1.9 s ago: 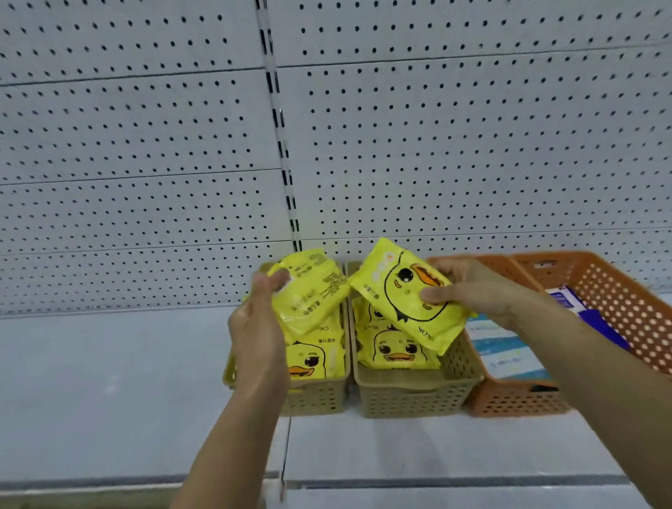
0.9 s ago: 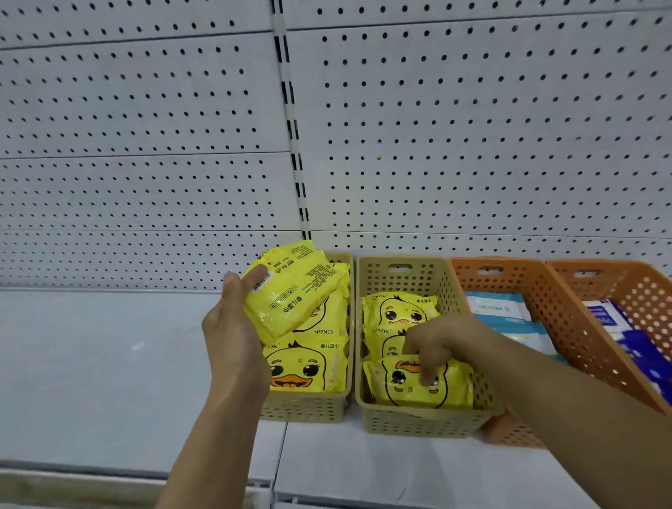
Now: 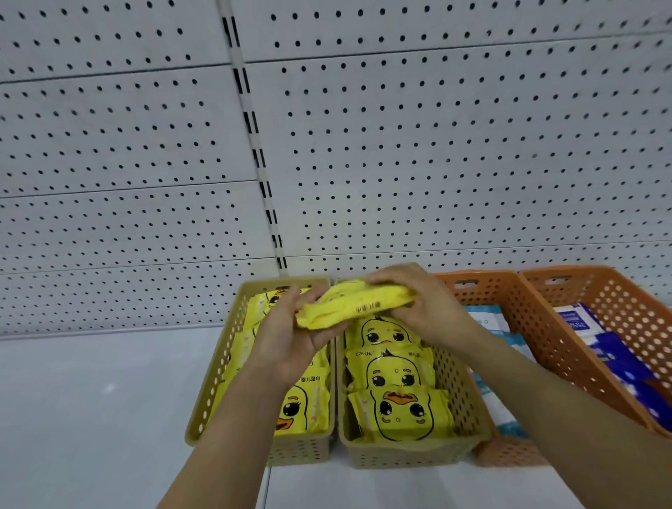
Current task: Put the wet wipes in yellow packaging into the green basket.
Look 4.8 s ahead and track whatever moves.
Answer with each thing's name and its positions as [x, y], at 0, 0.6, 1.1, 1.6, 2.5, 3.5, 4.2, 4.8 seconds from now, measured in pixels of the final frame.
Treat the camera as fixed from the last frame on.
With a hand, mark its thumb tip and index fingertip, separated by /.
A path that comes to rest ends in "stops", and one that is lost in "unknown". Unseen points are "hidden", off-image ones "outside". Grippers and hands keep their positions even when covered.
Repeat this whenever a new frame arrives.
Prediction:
yellow duck wet wipes pack: [354, 303] [389, 300] [383, 313] stops
left hand: [301, 283]/[328, 291] [344, 283]/[345, 279] [378, 360]/[372, 317] [384, 360]/[380, 318] outside outside outside outside
right hand: [374, 313]/[365, 277] [398, 275]/[421, 276] [405, 324]/[400, 294] [398, 349]/[393, 314] outside outside outside outside

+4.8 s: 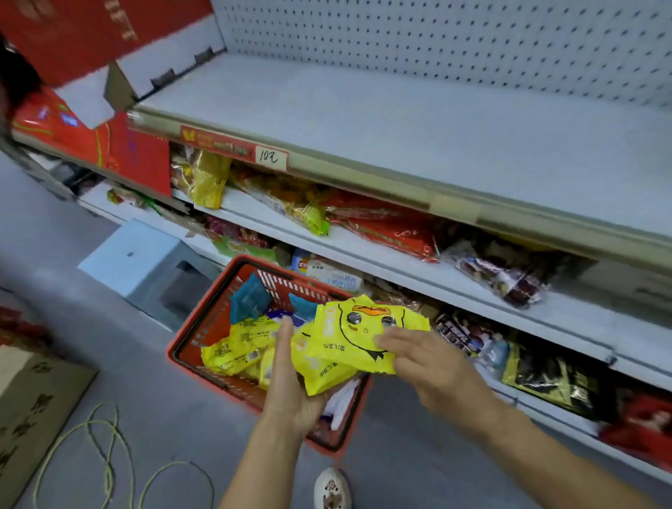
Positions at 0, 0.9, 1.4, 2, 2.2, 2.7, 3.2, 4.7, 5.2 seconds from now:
yellow duck wet wipes pack: [368, 331] outside outside outside outside outside stops
yellow duck wet wipes pack: [318, 364] outside outside outside outside outside outside outside outside
left hand: [300, 319]/[339, 322] outside outside outside outside outside outside outside [612, 484]/[573, 419]
right hand: [403, 350]/[395, 364] outside outside outside outside outside outside outside outside

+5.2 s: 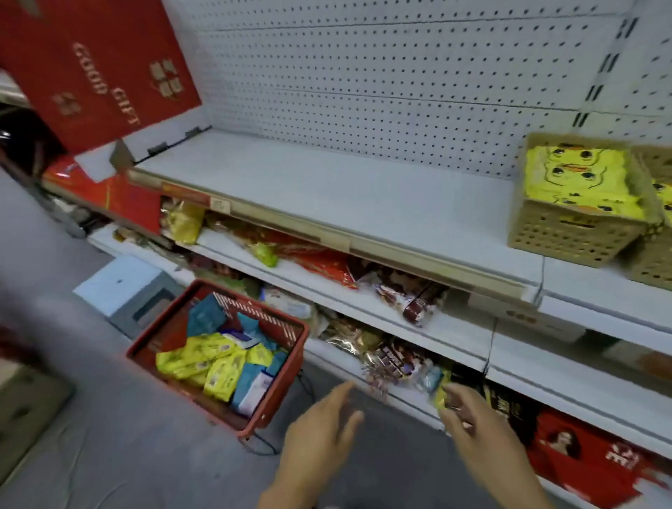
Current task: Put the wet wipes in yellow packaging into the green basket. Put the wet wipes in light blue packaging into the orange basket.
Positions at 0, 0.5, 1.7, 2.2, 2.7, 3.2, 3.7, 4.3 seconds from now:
light blue wet wipes pack: hidden hidden [258, 307] [382, 340] [581, 310] outside outside outside
light blue wet wipes pack: hidden hidden [221, 322] [351, 303] [499, 266] [671, 162] outside outside
left hand: [362, 408]/[356, 372] [185, 360]/[185, 353] [215, 326]/[222, 318] [364, 305]/[365, 308] [532, 270]/[527, 267] outside outside outside
right hand: [439, 413]/[433, 391] [246, 360]/[239, 352] [276, 303]/[268, 308] [383, 302]/[386, 317] [623, 303]/[617, 308] outside outside outside

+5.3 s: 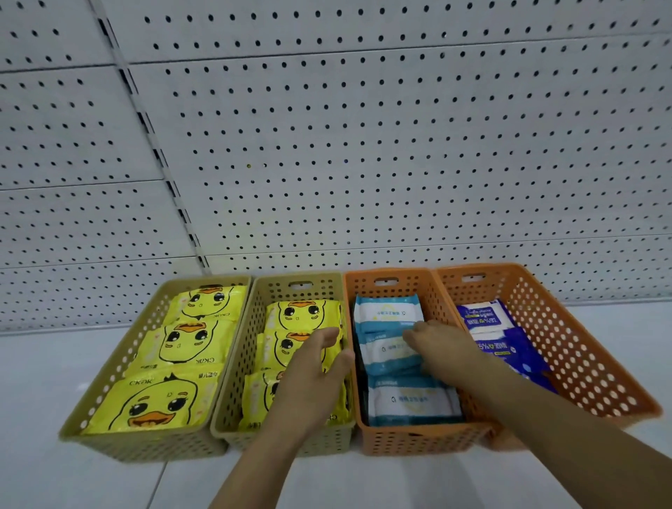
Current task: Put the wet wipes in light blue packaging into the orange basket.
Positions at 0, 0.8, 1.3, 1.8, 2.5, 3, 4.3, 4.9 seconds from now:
light blue wet wipes pack: hidden hidden hidden outside outside outside outside [436, 373]
light blue wet wipes pack: outside outside outside outside outside outside outside [205, 458]
left hand: [350, 344]/[340, 321] [322, 421]/[332, 384] outside outside outside outside outside [193, 450]/[184, 420]
right hand: [421, 355]/[408, 339] [380, 393]/[385, 367] outside outside outside outside outside [447, 361]/[455, 360]

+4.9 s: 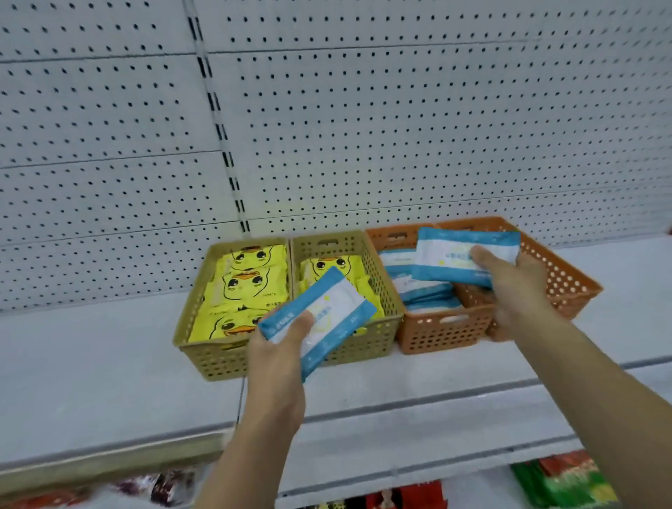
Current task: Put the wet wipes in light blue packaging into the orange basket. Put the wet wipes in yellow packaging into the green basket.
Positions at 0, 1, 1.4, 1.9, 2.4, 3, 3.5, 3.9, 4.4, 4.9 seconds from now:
light blue wet wipes pack: [464, 257] [404, 253] stops
light blue wet wipes pack: [318, 320] [364, 253] [425, 265] [428, 307] [443, 307] stops
left hand: [311, 313]/[295, 302] [345, 248]/[348, 251] [388, 263]/[392, 252] [396, 298]/[387, 278] [367, 447]/[346, 401] outside outside outside outside outside
right hand: [471, 249]/[476, 248] [390, 220]/[389, 222] [423, 256]/[425, 253] [435, 293]/[435, 291] [409, 428]/[399, 394] outside outside outside outside outside

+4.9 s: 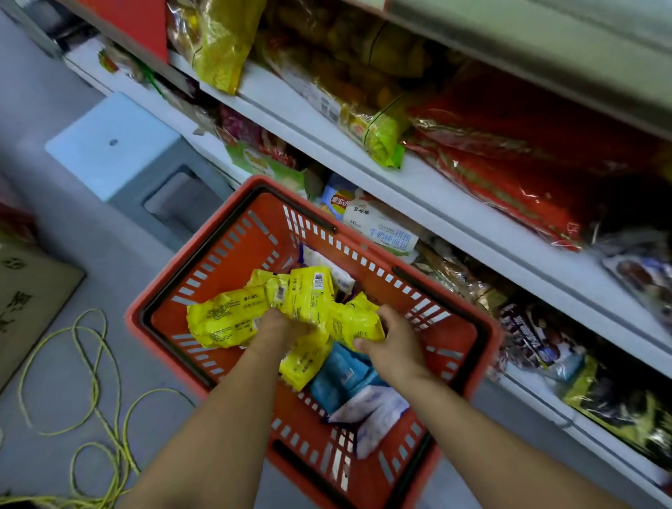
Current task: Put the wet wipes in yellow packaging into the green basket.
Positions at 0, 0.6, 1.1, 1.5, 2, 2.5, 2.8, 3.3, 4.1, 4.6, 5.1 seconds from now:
yellow duck wet wipes pack: [354, 320] [601, 458] hidden hidden hidden hidden hidden hidden hidden hidden hidden
yellow duck wet wipes pack: [304, 295] [433, 428] hidden hidden hidden hidden hidden hidden hidden hidden hidden
left hand: [315, 326]/[292, 325] [415, 459]/[456, 428] unknown
right hand: [353, 342]/[362, 322] [551, 479]/[608, 489] unknown

